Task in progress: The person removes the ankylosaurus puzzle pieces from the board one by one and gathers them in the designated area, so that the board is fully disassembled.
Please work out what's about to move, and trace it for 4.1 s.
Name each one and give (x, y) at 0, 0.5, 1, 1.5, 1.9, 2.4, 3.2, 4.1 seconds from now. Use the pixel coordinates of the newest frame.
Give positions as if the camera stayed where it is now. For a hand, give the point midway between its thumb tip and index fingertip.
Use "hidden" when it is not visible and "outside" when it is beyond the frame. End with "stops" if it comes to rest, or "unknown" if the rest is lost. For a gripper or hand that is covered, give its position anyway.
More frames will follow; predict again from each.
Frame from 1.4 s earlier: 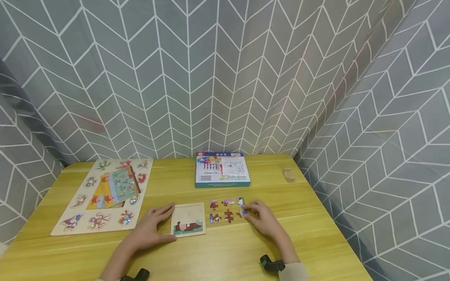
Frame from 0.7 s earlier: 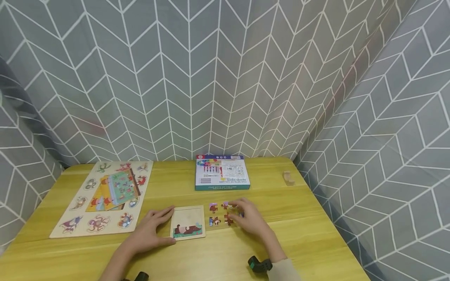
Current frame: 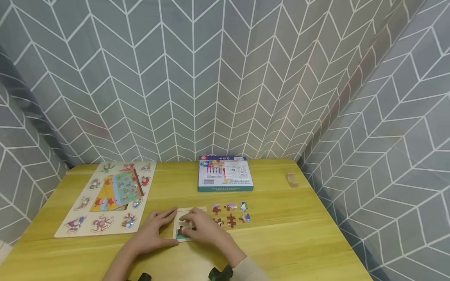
teal and brown corner puzzle piece: (181, 233) (180, 233) (180, 233) (180, 233) (181, 232) (181, 232) (218, 226) (216, 241)
right hand: (178, 227) (179, 229) (179, 229) (180, 229) (176, 233) (177, 231) (217, 224) (212, 241)

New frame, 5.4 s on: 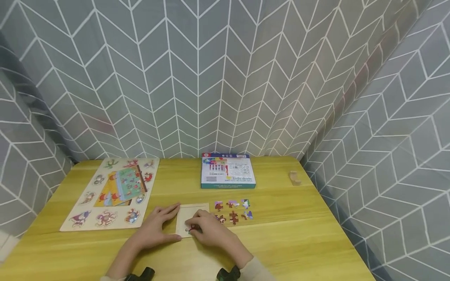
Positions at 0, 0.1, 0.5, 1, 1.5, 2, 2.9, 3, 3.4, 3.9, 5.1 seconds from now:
brown and teal edge puzzle piece: (191, 229) (192, 229) (191, 230) (193, 229) (192, 229) (192, 229) (234, 233) (234, 235) (234, 236) hidden hidden
right hand: (185, 229) (185, 231) (188, 232) (188, 232) (188, 232) (188, 231) (232, 233) (231, 236) (230, 238) (215, 228) (198, 228)

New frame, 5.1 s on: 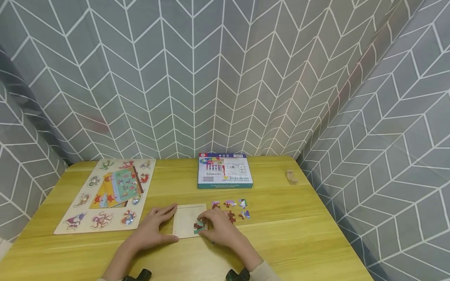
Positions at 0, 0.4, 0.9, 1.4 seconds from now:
teal corner puzzle piece with brown tail: (199, 227) (199, 228) (216, 222) (252, 230)
right hand: (195, 229) (196, 228) (213, 223) (247, 230)

